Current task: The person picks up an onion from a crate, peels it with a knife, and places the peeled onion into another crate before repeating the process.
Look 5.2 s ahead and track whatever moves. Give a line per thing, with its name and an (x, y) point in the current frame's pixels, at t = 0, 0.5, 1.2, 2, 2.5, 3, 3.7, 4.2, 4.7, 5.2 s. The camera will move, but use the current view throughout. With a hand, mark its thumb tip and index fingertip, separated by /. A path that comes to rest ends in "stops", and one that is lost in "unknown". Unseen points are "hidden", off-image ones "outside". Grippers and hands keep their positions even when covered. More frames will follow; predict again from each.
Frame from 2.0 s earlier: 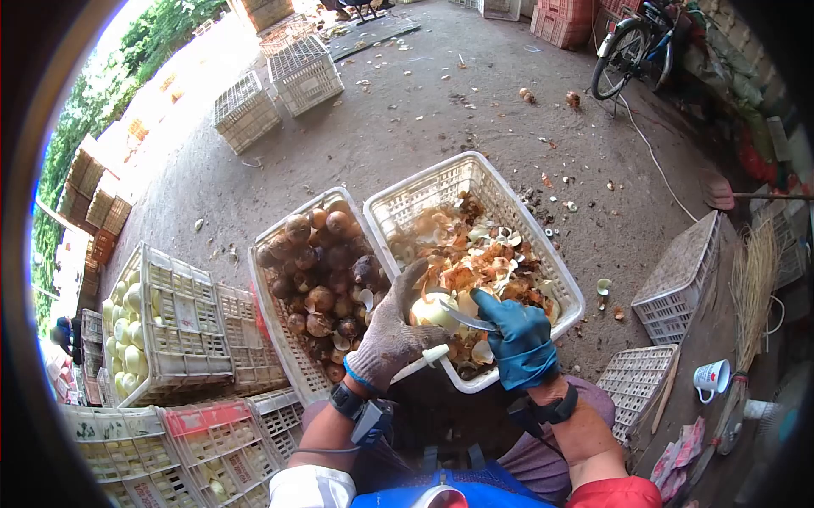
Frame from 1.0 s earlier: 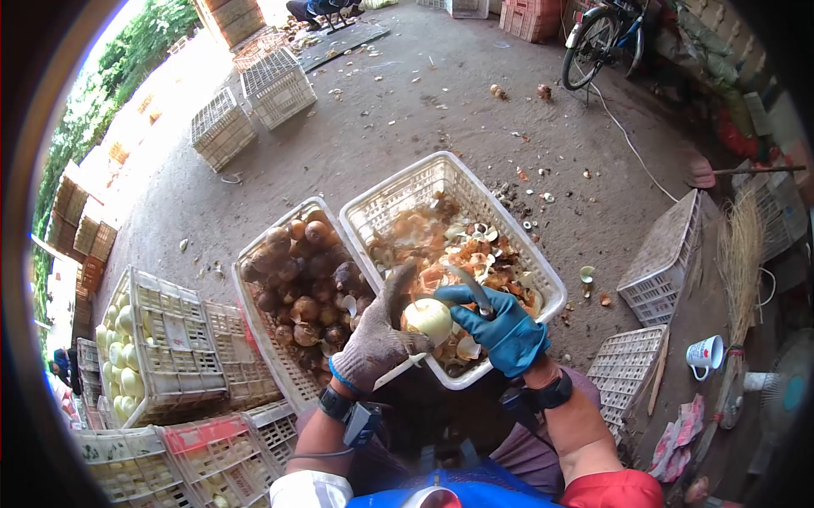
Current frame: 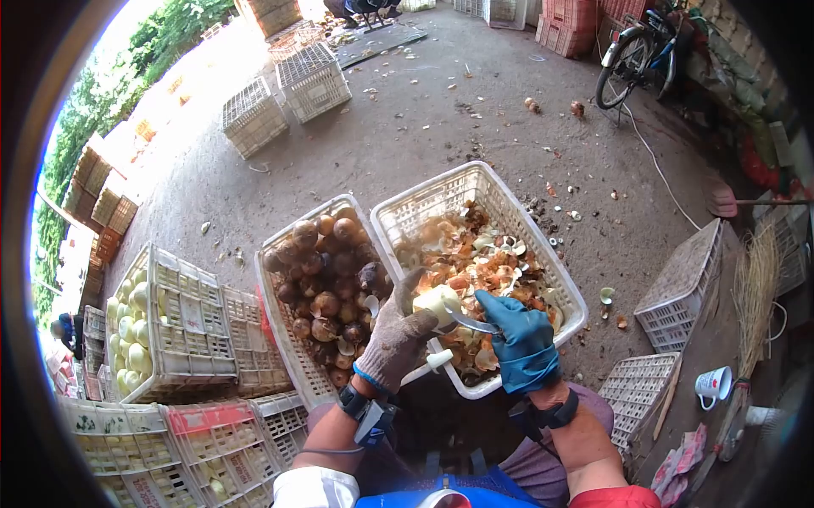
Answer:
curved peeling knife: (474, 324) (479, 314) (474, 325) (473, 305) (477, 304) (487, 295) (480, 312) (516, 285) (467, 315) (468, 305)
small pale onion: (435, 309) (438, 309) (441, 313) (430, 298) (435, 301) (428, 302) (444, 316) (442, 309) (428, 299) (426, 295)
left hand: (436, 313)/(423, 271) (455, 325)/(414, 262) (460, 327)/(419, 266) (435, 311)/(410, 262) (450, 312)/(415, 266) (449, 313)/(409, 259) (462, 340)/(429, 271) (445, 313)/(422, 271) (422, 299)/(410, 269) (446, 301)/(400, 258)
right hand: (500, 321)/(483, 292) (498, 318)/(485, 289) (497, 324)/(482, 291) (484, 315)/(481, 295) (487, 313)/(484, 296) (480, 311)/(482, 296) (472, 320)/(470, 303) (504, 296)/(506, 281) (481, 315)/(474, 286) (471, 313)/(474, 290)

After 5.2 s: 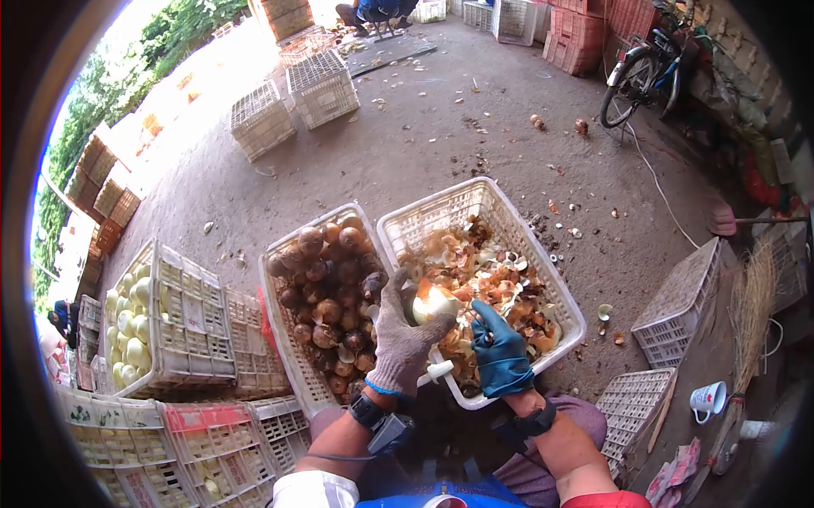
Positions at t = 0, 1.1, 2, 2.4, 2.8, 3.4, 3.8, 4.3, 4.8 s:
curved peeling knife: (472, 317) (498, 317) (478, 324) (493, 308) (515, 296) (507, 294) (513, 308) (521, 327) (497, 313)
small pale onion: (434, 306) (459, 324) (437, 316) (443, 322) (438, 316) (327, 279) (210, 353) hidden hidden
left hand: (454, 312)/(409, 270) (468, 333)/(451, 294) (441, 324)/(421, 284) (462, 343)/(425, 275) (441, 312)/(425, 284) (299, 282)/(328, 268) (194, 354)/(198, 345) (238, 368)/(241, 367) (310, 344)/(305, 334)
right hand: (475, 325)/(478, 303) (490, 316)/(496, 318) (491, 329)/(487, 300) (470, 330)/(475, 311) (507, 307)/(509, 291) (494, 320)/(492, 312) (499, 356)/(493, 320) (499, 349)/(502, 338) (478, 340)/(477, 331)

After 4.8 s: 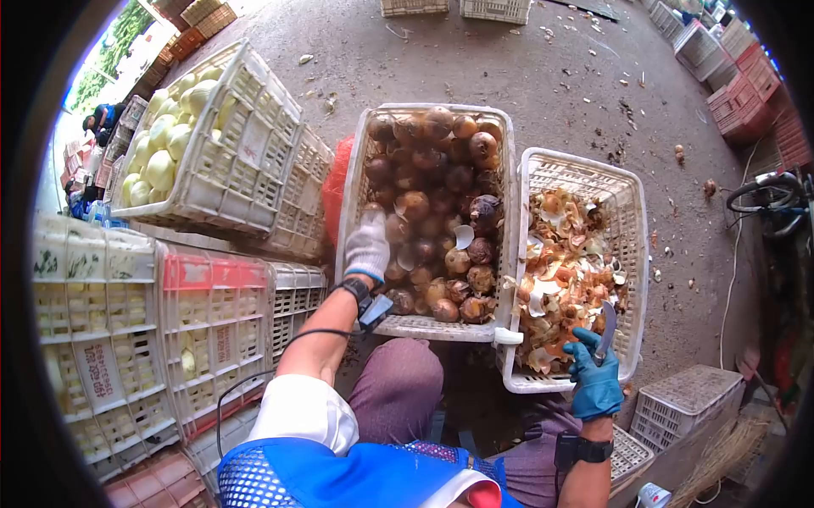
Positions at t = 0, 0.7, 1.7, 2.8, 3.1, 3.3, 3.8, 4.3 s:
curved peeling knife: (608, 329) (610, 334) (594, 336) (596, 343) (595, 341) (594, 341) (585, 336) (583, 346)
reddish-brown onion: hidden hidden (448, 238) (582, 313) (578, 310) (577, 312) (574, 318) (571, 331)
left hand: (379, 234)/(378, 219) (381, 217)/(382, 211) (445, 227)/(458, 219) (593, 333)/(589, 301) (587, 336)/(585, 294) (586, 337)/(585, 296) (583, 339)/(581, 303) (577, 353)/(577, 321)
right hand: (576, 343)/(577, 331) (582, 342)/(584, 326) (575, 346)/(574, 331) (595, 346)/(605, 327) (593, 345)/(600, 327) (592, 345)/(599, 328) (594, 357)/(606, 327) (596, 352)/(608, 327)

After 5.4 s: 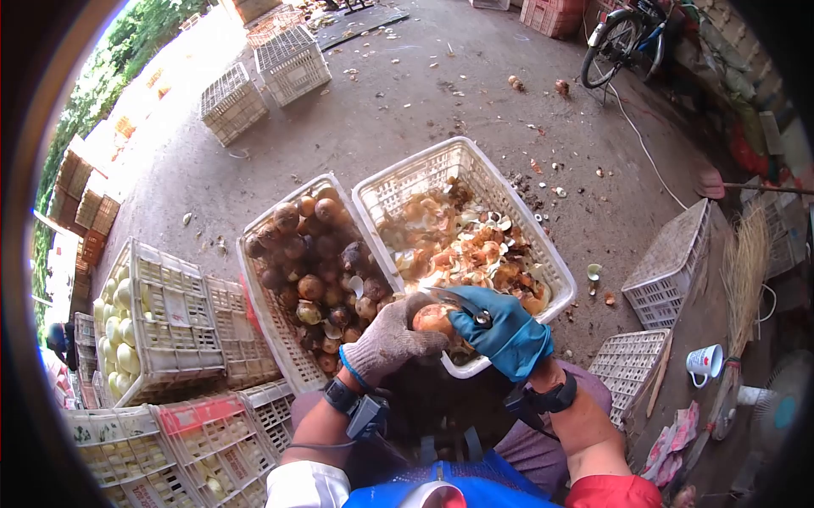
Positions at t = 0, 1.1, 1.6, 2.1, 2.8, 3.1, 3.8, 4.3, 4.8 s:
curved peeling knife: (463, 302) (492, 280) (443, 315) (448, 326) (459, 316) (478, 301) (492, 280) (469, 291) (464, 291)
reddish-brown onion: (435, 323) (410, 287) (433, 306) (435, 312) (445, 319) (442, 318) (393, 266) hidden hidden
left hand: (445, 340)/(445, 313) (420, 306)/(409, 262) (439, 326)/(430, 286) (445, 330)/(435, 296) (457, 335)/(443, 297) (454, 338)/(439, 298) (410, 280)/(378, 243) (288, 309)/(280, 306) (318, 324)/(296, 303)
right hand: (453, 315)/(449, 292) (484, 292)/(488, 257) (476, 316)/(460, 282) (468, 319)/(464, 288) (480, 305)/(478, 286) (486, 302)/(487, 276) (477, 294)/(470, 285) (458, 319)/(455, 302) (452, 313)/(449, 298)

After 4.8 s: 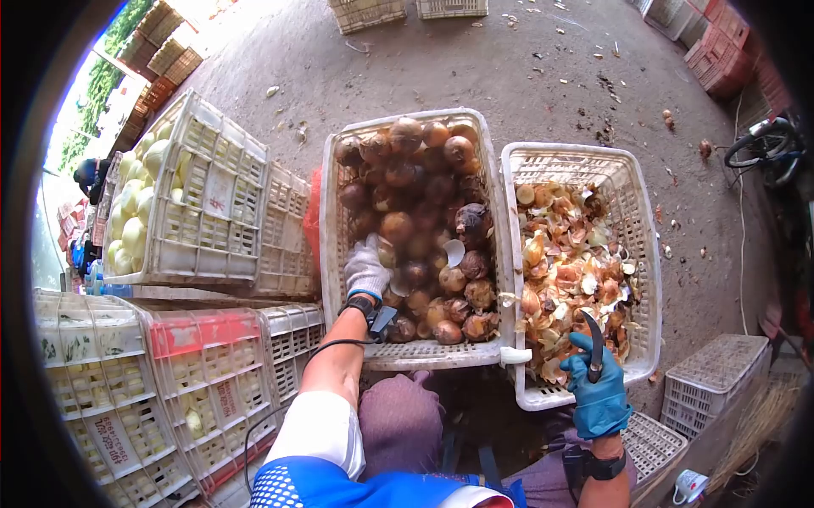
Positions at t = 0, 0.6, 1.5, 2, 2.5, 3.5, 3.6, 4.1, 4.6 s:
curved peeling knife: (596, 342) (613, 342) (577, 366) (599, 379) (616, 348) (616, 354) (609, 355) (614, 341) (606, 358)
large yellow-green onion: (383, 253) (463, 281) (580, 352) (581, 361) (583, 372) (571, 323) (579, 329) (582, 329) (594, 335)
left hand: (388, 273)/(372, 237) (462, 312)/(464, 229) (589, 390)/(588, 320) (587, 397)/(590, 326) (584, 409)/(595, 336) (558, 319)/(575, 296) (572, 332)/(585, 298) (592, 339)/(581, 289) (603, 364)/(591, 290)
right hand: (573, 358)/(575, 338) (589, 363)/(592, 344) (601, 379)/(620, 341) (610, 374)/(627, 345) (616, 358)/(633, 333) (614, 360)/(615, 338) (608, 363)/(614, 340) (609, 359)/(614, 336) (605, 369)/(613, 343)

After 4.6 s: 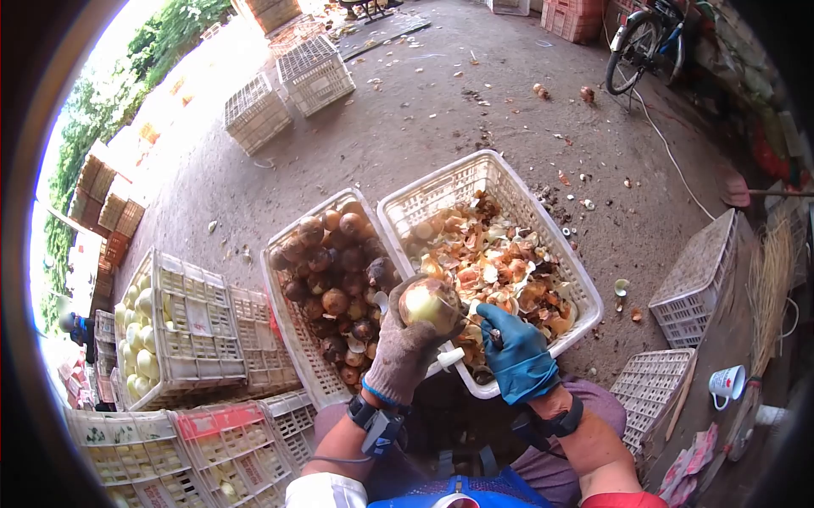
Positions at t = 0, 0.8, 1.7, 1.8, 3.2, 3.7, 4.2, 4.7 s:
curved peeling knife: (481, 321) (473, 329) (486, 314) (500, 315) (519, 295) (477, 328) (492, 331) (508, 306)
large yellow-green onion: (430, 307) (424, 326) (433, 324) (444, 334) (455, 328) (419, 311) (416, 308) (428, 310)
left hand: (427, 322)/(425, 279) (397, 324)/(429, 303) (436, 333)/(435, 301) (445, 340)/(446, 309) (466, 366)/(438, 292) (445, 342)/(399, 287) (441, 326)/(400, 293) (453, 323)/(410, 294)
right hand: (485, 330)/(481, 308) (496, 331)/(492, 308) (475, 345)/(467, 337) (484, 332)/(483, 312) (485, 336)/(474, 319) (474, 348)/(474, 326) (484, 341)/(487, 316) (489, 315)/(496, 295)

